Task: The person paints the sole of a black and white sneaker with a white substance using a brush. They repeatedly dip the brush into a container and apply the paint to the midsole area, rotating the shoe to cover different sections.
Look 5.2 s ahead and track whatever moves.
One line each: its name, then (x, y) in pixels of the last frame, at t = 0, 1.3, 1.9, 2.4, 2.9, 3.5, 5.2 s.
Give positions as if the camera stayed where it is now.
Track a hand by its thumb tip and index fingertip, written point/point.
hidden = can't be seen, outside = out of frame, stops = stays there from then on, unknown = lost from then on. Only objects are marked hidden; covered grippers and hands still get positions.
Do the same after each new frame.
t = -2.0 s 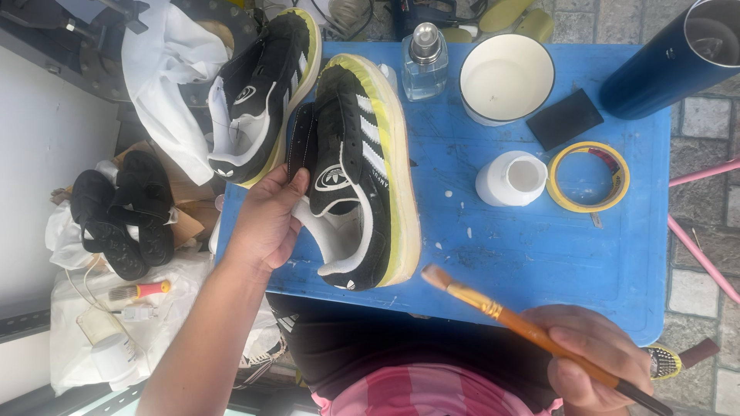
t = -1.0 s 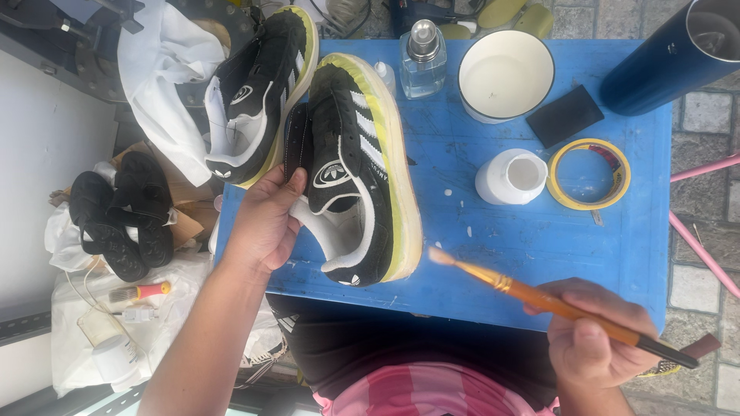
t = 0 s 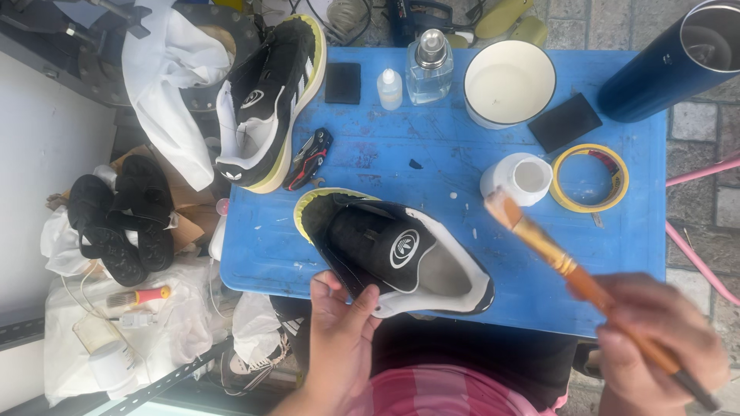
black sneaker with white stripes: (391, 251) (400, 261) (380, 225) (375, 215) (372, 208) (532, 331) (668, 240)
orange-handled paintbrush: (595, 295) (634, 187) (577, 151) (578, 147) (620, 80) stops
left hand: (372, 290)/(342, 280) (376, 302)/(402, 251) (364, 245)/(339, 173) (359, 218)/(340, 167) (349, 195)/(339, 156) (501, 378)/(508, 274) (508, 320)/(523, 302)
right hand: (611, 336)/(633, 305) (629, 178)/(627, 172) (563, 157)/(570, 134) (583, 166)/(602, 133) (624, 176)/(660, 141) outside/(620, 356) (655, 279)/(673, 283)

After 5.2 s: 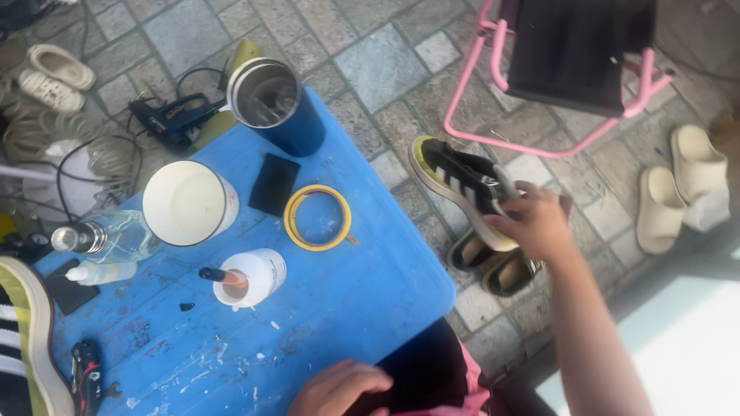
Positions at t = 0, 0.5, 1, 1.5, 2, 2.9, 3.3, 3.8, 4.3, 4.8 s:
black sneaker with white stripes: (472, 188) (414, 151) (430, 167) hidden hidden hidden hidden hidden hidden hidden
black sneaker with white stripes: (21, 341) (21, 341) (21, 341) (21, 341) outside outside outside (107, 408) (132, 403) (132, 403)
orange-handled paintbrush: (222, 276) (222, 276) (222, 276) (222, 276) (222, 276) (185, 263) (122, 301) (159, 315) (162, 312) (197, 297)
white open plastic bottle: (250, 277) (250, 277) (250, 277) (250, 277) (250, 277) (250, 277) (250, 277) (250, 277) (250, 277) (215, 280)
right hand: (491, 224)/(505, 213) (420, 181)/(427, 173) (432, 197)/(446, 181) (512, 202)/(525, 193) (389, 241)/(395, 214) (214, 254)/(218, 243) (159, 292)/(156, 285) (188, 316)/(176, 306) (195, 314)/(164, 295) (215, 300)/(197, 283)

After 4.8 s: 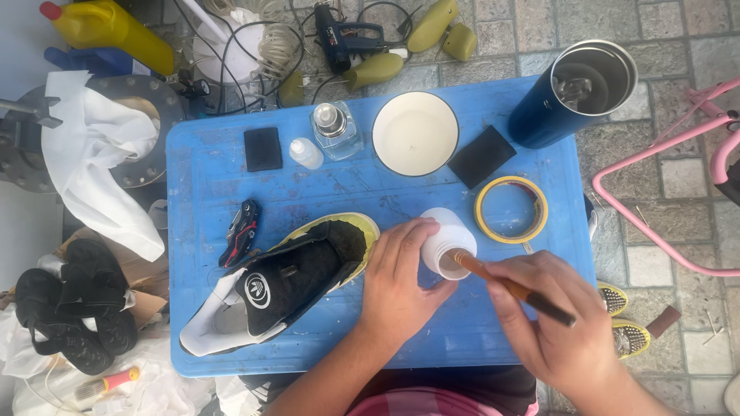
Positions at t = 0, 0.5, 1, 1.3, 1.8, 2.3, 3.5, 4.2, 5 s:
black sneaker with white stripes: (281, 283) (281, 283) (281, 283) (281, 283) (290, 288) (290, 277) (330, 293) (330, 278) (328, 277)
orange-handled paintbrush: (512, 287) (527, 285) (563, 285) (587, 261) (587, 244) (592, 250) (486, 333) (467, 350) (413, 391)
left hand: (452, 274)/(432, 225) (457, 269)/(438, 222) (474, 268)/(444, 212) (475, 289)/(427, 219) (294, 345)/(267, 315) (284, 331)/(272, 298) (304, 318)/(282, 295) (301, 310)/(281, 290) (304, 311)/(289, 291)
right hand: (488, 283)/(490, 261) (494, 287)/(499, 262) (544, 276)/(552, 256) (594, 247)/(585, 238) (660, 236)/(628, 241) (662, 248)/(627, 250) (536, 328)/(520, 305) (501, 342)/(499, 312) (449, 379)/(449, 352)

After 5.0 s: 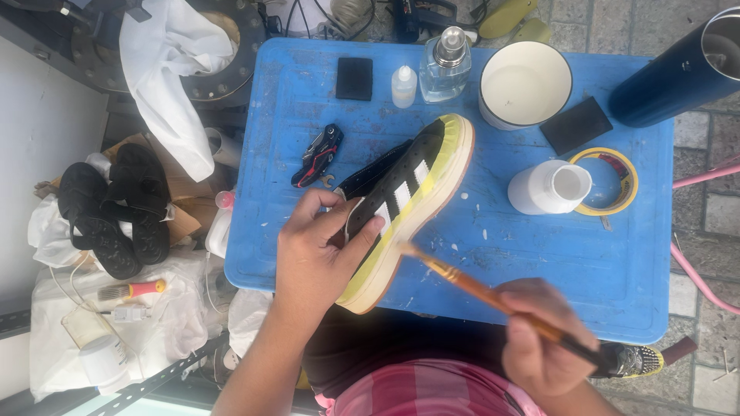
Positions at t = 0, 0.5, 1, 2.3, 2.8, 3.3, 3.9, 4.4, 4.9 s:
black sneaker with white stripes: (395, 206) (392, 207) (386, 218) (390, 221) (388, 219) (382, 208) (375, 206) stops
orange-handled paintbrush: (503, 303) (479, 314) (586, 231) (581, 250) (594, 238) (467, 315) (492, 297) (506, 297) (521, 295)
left hand: (379, 223)/(368, 201) (374, 220)/(362, 199) (361, 228)/(354, 210) (365, 238)/(356, 214) (364, 235)/(357, 213) (361, 223)/(351, 209) (356, 220)/(345, 206) (352, 219)/(339, 201) (356, 226)/(333, 181)
right hand: (516, 315)/(518, 292) (481, 330)/(493, 306) (597, 244)/(601, 225) (580, 250)/(587, 234) (600, 249)/(614, 230) (468, 329)/(478, 304) (490, 307)/(501, 284) (503, 308)/(512, 284) (527, 302)/(535, 282)

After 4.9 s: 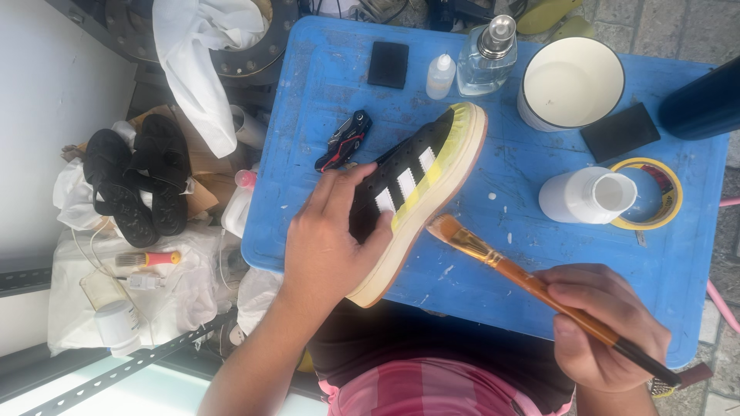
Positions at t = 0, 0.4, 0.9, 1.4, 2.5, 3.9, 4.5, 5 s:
orange-handled paintbrush: (553, 299) (598, 289) outside (691, 200) (638, 205) stops
left hand: (386, 214)/(368, 165) (377, 212)/(351, 158) (362, 205)/(351, 170) (362, 208)/(357, 172) (376, 198)/(378, 159) (376, 187)/(376, 150) stops
right hand: (562, 307)/(571, 287) (639, 319)/(626, 296) outside (659, 202)/(675, 190) (591, 303)/(597, 297) (424, 230)/(407, 210) stops

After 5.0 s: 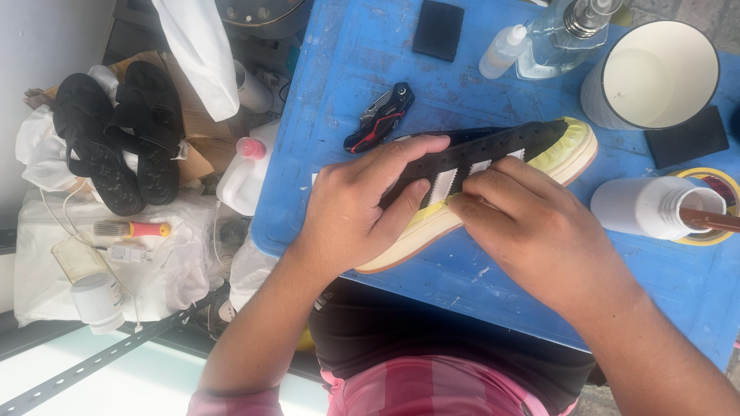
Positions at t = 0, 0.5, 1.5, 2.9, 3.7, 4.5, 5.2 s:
black sneaker with white stripes: (465, 181) (462, 184) (462, 183) (463, 184) (461, 184) (463, 188) (487, 209)
left hand: (425, 183)/(438, 136) (422, 186)/(435, 139) (423, 186)/(433, 142) (419, 188)/(432, 141) (419, 189)/(429, 142) (418, 190)/(427, 145) (450, 215)/(442, 192)
right hand: (474, 227)/(458, 205) (475, 229)/(456, 205) (469, 237)/(447, 213) (476, 232)/(458, 208) (476, 237)/(460, 211) (489, 254)/(488, 234) (725, 276)/outside

